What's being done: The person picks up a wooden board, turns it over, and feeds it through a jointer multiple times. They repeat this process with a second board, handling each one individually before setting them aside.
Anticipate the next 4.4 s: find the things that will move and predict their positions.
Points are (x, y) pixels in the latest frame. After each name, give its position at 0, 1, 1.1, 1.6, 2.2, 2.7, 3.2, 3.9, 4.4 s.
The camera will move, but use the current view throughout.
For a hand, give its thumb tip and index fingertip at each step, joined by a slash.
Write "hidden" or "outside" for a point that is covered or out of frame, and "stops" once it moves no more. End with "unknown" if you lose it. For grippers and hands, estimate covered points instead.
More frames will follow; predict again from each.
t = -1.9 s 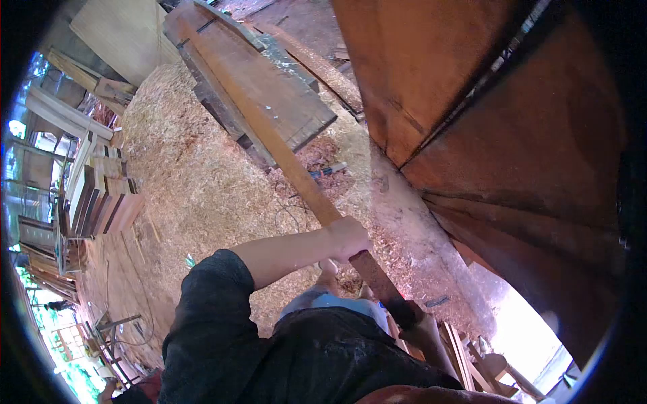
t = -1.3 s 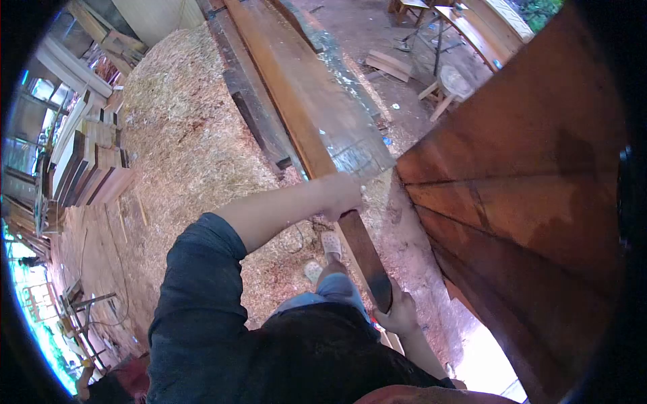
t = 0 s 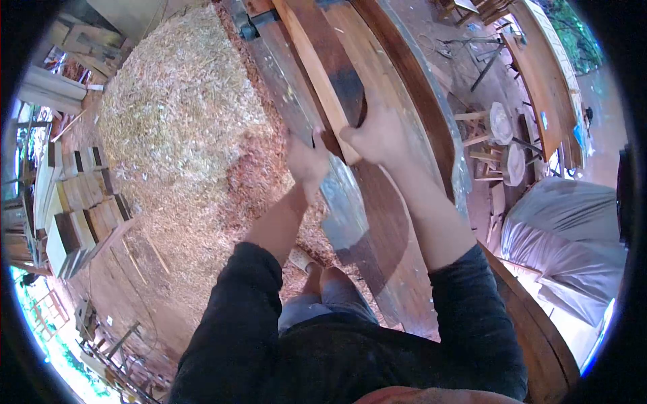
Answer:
long wooden board: (315, 45) outside outside outside (365, 163) (409, 331) (435, 374) (444, 375) (427, 359)
left hand: (318, 131)/(286, 128) (320, 138)/(289, 136) (319, 137)/(287, 134) (315, 137)/(291, 131) (238, 270)/(226, 259) (378, 350)/(389, 341) (422, 363)/(437, 353) (438, 379)/(439, 377) (438, 391)/(437, 390)
right hand: (349, 128)/(367, 89) outside outside outside (371, 277)/(393, 246) (401, 364)/(421, 344) (422, 391)/(435, 378) (436, 402)/(443, 394) outside/(439, 400)

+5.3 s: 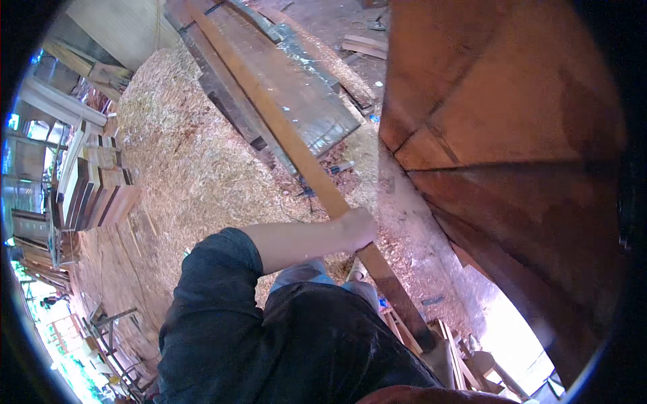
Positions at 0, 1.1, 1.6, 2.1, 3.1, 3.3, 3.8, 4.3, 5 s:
long wooden board: (301, 157) (253, 76) (213, 33) (203, 28) (190, 8) (191, 10) (193, 8) (186, 9) (175, 22)
left hand: (355, 241)/(357, 238) (284, 108)/(291, 106) (224, 58)/(235, 47) (195, 45)/(191, 51) (194, 43)/(191, 51) (195, 43)/(191, 51) (195, 45)/(190, 51) (194, 45)/(189, 52) (186, 40)/(182, 47)
right hand: (421, 351)/(427, 336) (333, 197)/(347, 172) (254, 102)/(269, 85) (212, 46)/(223, 37) (188, 9)/(200, 4) (188, 6)/(197, 1) (187, 3)/outside (186, 12)/(198, 4) (190, 46)/(200, 35)

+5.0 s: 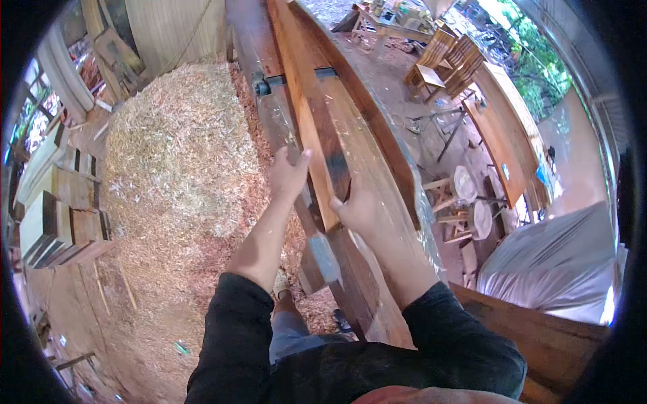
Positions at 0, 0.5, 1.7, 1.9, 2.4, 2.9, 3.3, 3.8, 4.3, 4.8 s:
long wooden board: (306, 101) (398, 257) outside outside outside outside outside (452, 399) (456, 389) (432, 362)
left hand: (309, 155)/(284, 149) (395, 275)/(371, 255) outside outside outside outside outside outside (441, 402)/(456, 393) (403, 352)/(383, 351)
right hand: (333, 198)/(351, 179) (393, 349)/(410, 327) outside outside outside outside outside outside outside (438, 395)/(447, 384)

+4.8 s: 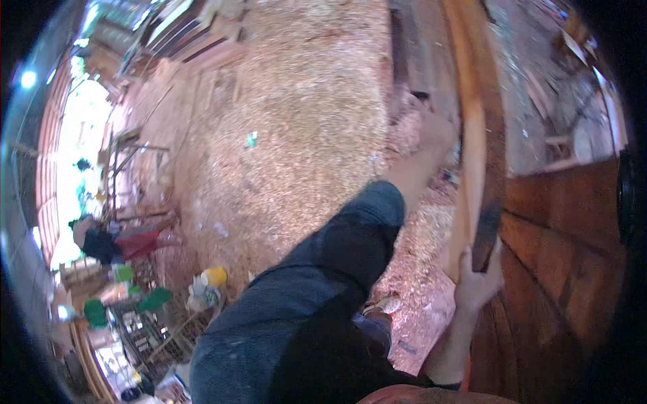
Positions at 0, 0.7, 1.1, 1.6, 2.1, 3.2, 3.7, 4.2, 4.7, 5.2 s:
long wooden board: (481, 106) (467, 7) outside outside outside outside outside outside outside outside
left hand: (450, 111)/(424, 92) (454, 109)/(431, 87) (453, 114)/(431, 96) (447, 112)/(428, 96) outside outside outside outside outside outside
right hand: (472, 249)/(495, 232) (485, 95)/(508, 85) (474, 38)/(493, 41) outside/(480, 6) outside outside outside outside outside outside

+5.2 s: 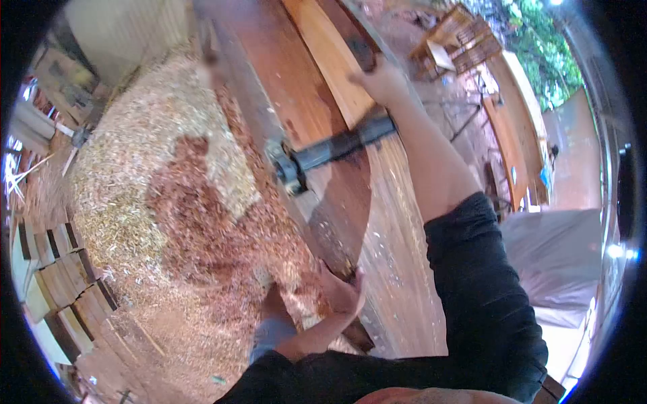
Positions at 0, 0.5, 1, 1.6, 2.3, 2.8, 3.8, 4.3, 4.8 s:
long wooden board: (332, 45) (236, 42) (219, 233) (235, 373) (166, 388) (169, 382) (162, 329) (164, 336) (184, 385)
left hand: (358, 271)/(318, 261) (293, 264)/(284, 252) (281, 348)/(285, 327) outside/(273, 399) outside outside outside (203, 403)/(192, 382) outside
right hand: (350, 77)/(372, 62) (275, 132)/(319, 108) (305, 380)/(313, 357) outside/(278, 402) outside (190, 344)/(184, 331) (180, 288)/(195, 278) (204, 381)/(207, 369) (226, 403)/(246, 391)

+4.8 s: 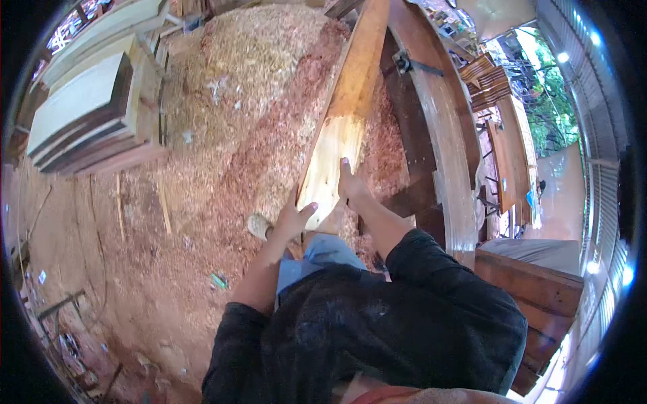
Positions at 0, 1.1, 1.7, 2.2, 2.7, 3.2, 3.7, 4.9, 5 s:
long wooden board: (351, 96) (451, 358) outside (479, 394) (483, 308) (469, 301) (466, 306) (439, 324) (456, 337)
left hand: (314, 206)/(293, 186) (423, 401)/(413, 388) outside outside (450, 350)/(443, 340) (472, 314)/(469, 307) (466, 311)/(465, 303) (467, 308)/(459, 307) (463, 305)/(456, 303)
right hand: (344, 160)/(345, 181) (457, 347)/(440, 337) outside (488, 373)/(478, 368) (469, 347)/(476, 335) (444, 368)/(446, 360) (450, 370)/(450, 366) (426, 384)/(419, 383) (439, 379)/(433, 375)

